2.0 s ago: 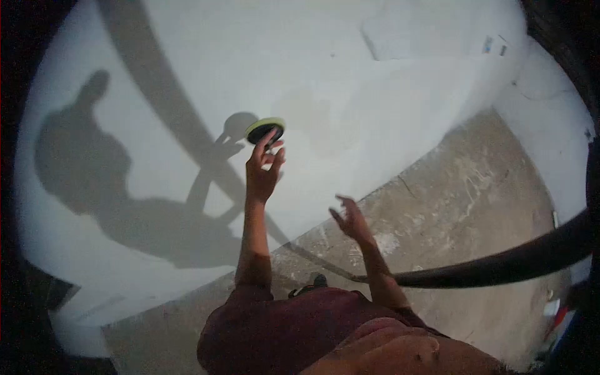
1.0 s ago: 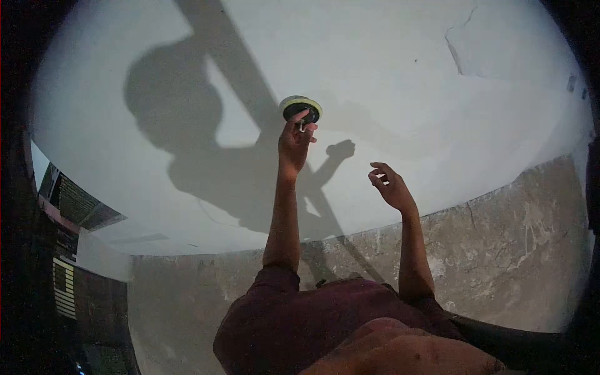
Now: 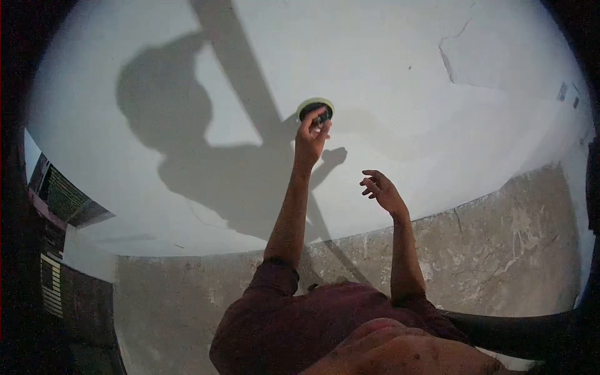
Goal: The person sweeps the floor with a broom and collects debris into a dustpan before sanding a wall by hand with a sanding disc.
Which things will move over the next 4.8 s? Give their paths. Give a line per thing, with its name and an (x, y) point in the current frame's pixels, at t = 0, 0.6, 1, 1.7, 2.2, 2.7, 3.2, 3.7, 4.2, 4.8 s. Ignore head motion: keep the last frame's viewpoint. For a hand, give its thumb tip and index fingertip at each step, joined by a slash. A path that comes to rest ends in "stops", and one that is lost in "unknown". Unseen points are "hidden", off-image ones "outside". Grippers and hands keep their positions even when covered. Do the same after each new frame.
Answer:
black and yellow sanding disc: (315, 112) (328, 116) (324, 139) (388, 156) (407, 139) (419, 103) (420, 101) (417, 106) (433, 96) (433, 101)
left hand: (329, 120)/(323, 109) (340, 123)/(334, 115) (335, 145)/(331, 139) (391, 157)/(398, 161) (410, 150)/(411, 156) (417, 140)/(414, 141) (409, 136)/(407, 138) (406, 132)/(404, 136) (417, 135)/(413, 137) (413, 134)/(411, 138)
right hand: (367, 179)/(365, 174) (379, 170)/(376, 165) (382, 165)/(379, 162) (397, 164)/(392, 169) (415, 147)/(407, 155) (422, 108)/(413, 114) (421, 105)/(415, 113) (417, 108)/(413, 118) (437, 103)/(428, 109) (437, 109)/(430, 116)

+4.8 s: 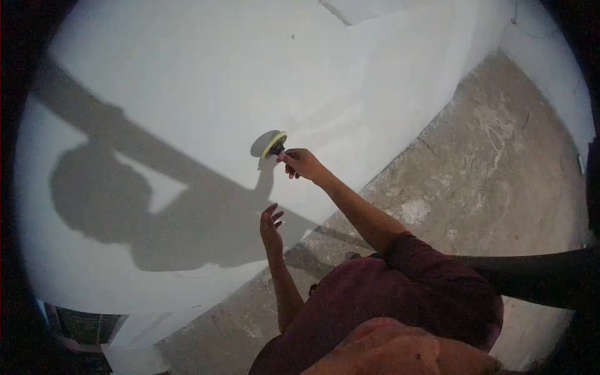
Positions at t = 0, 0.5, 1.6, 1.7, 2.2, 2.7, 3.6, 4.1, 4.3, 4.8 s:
black and yellow sanding disc: (275, 145) (282, 148) (285, 162) (282, 180) (299, 210) (323, 267) (279, 305) (271, 230) (257, 184) (160, 83)
left hand: (266, 213)/(274, 205) (270, 205)/(277, 197) (267, 216)/(272, 204) (276, 212)/(279, 199) (299, 228)/(310, 210) (324, 290)/(332, 269) (292, 322)/(288, 304) (279, 254)/(276, 231) (270, 233)/(262, 210) (238, 214)/(226, 203)
right hand: (282, 154)/(281, 164) (289, 147)/(294, 162) (296, 168)/(296, 177) (294, 185)/(295, 195) (309, 222)/(309, 225) (332, 276)/(332, 273) (295, 313)/(294, 309) (285, 244)/(284, 233) (262, 186)/(273, 188) (165, 93)/(174, 85)

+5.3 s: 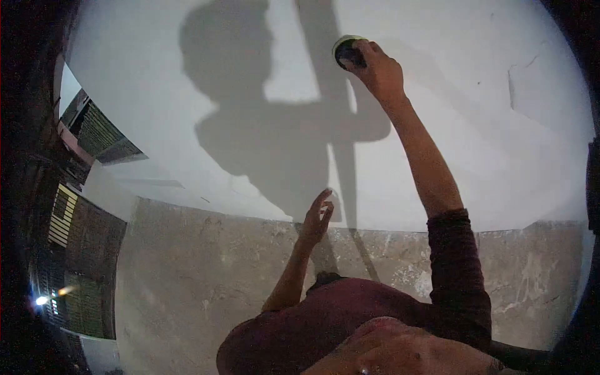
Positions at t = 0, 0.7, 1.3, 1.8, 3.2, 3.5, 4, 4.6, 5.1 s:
black and yellow sanding disc: (352, 53) (369, 60) (374, 56) (360, 66) (406, 114) (374, 157) (320, 199) (273, 80) (244, 70)
left hand: (332, 207)/(327, 191) (330, 220)/(329, 209) (325, 226)/(325, 215) (328, 227)/(329, 216) (328, 229)/(327, 218) (325, 230)/(328, 221) (319, 225)/(321, 213) (249, 200)/(258, 194) (238, 193)/(246, 188)
right hand: (347, 61)/(360, 46) (365, 62)/(378, 58) (369, 57)/(381, 53) (351, 75)/(363, 64) (399, 116)/(414, 113) (374, 159)/(382, 160) (323, 203)/(327, 201) (273, 91)/(284, 84) (244, 81)/(250, 68)

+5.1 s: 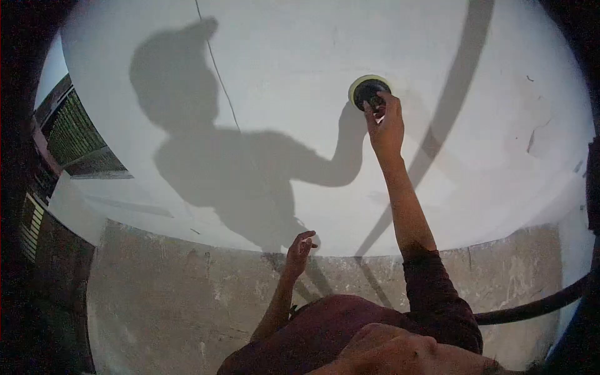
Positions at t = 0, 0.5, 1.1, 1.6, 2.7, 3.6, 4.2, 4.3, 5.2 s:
black and yellow sanding disc: (370, 94) (349, 117) (332, 117) (311, 132) (331, 144) (333, 149) (348, 155) (345, 172) (349, 183)
left hand: (311, 240)/(312, 232) (308, 243)/(312, 236) (294, 251)/(298, 245) (290, 250)/(293, 245) (305, 248)/(308, 245) (311, 246)/(312, 241) (314, 239)/(310, 228) (316, 240)/(311, 230) (316, 246)/(312, 235)
right hand: (367, 106)/(381, 94) (347, 129)/(356, 119) (330, 129)/(338, 118) (311, 148)/(313, 134) (329, 159)/(323, 145) (336, 164)/(327, 151) (349, 171)/(344, 159) (347, 186)/(341, 174) (347, 190)/(344, 185)

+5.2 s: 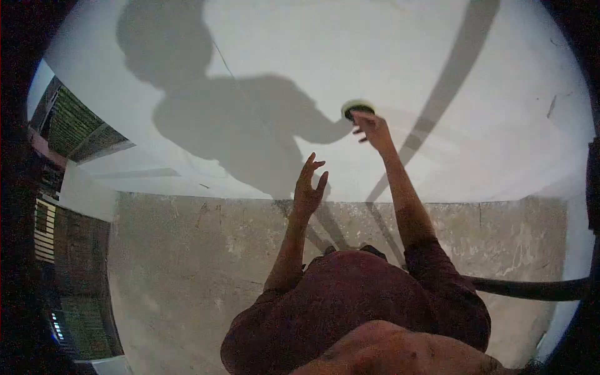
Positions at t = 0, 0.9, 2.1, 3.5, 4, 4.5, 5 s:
black and yellow sanding disc: (358, 112) (343, 101) (367, 126) (339, 108) (320, 100) (299, 86) (279, 81)
left hand: (326, 174)/(323, 163) (312, 165)/(306, 156) (316, 171)/(309, 156) (337, 115)/(339, 113) (330, 108)/(323, 108) (308, 93)/(305, 92) (285, 89)/(285, 84)
right hand: (357, 118)/(353, 114) (346, 104)/(344, 99) (366, 131)/(364, 131) (406, 246)/(405, 249) (409, 253)/(407, 255) (402, 256)/(401, 255) (382, 262)/(385, 258)

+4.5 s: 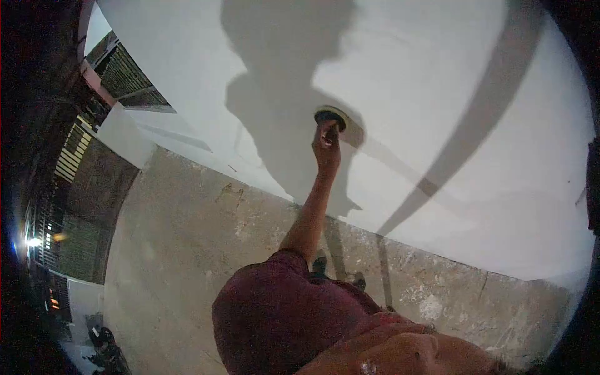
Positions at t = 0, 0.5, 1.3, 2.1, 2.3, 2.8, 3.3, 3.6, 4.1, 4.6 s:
black and yellow sanding disc: (331, 119) (314, 108) (301, 101) (295, 107) (295, 105) (306, 116) (301, 113) (308, 124) (302, 117) (312, 126)
left hand: (338, 129)/(336, 126) (318, 118)/(319, 113) (306, 113)/(307, 106) (298, 117)/(300, 111) (300, 115)/(302, 107) (309, 126)/(312, 119) (304, 124)/(305, 116) (312, 135)/(315, 129) (308, 130)/(308, 122) (317, 139)/(318, 131)
right hand: (384, 299)/(385, 298) (362, 298)/(368, 295) (343, 325)/(354, 321) unknown

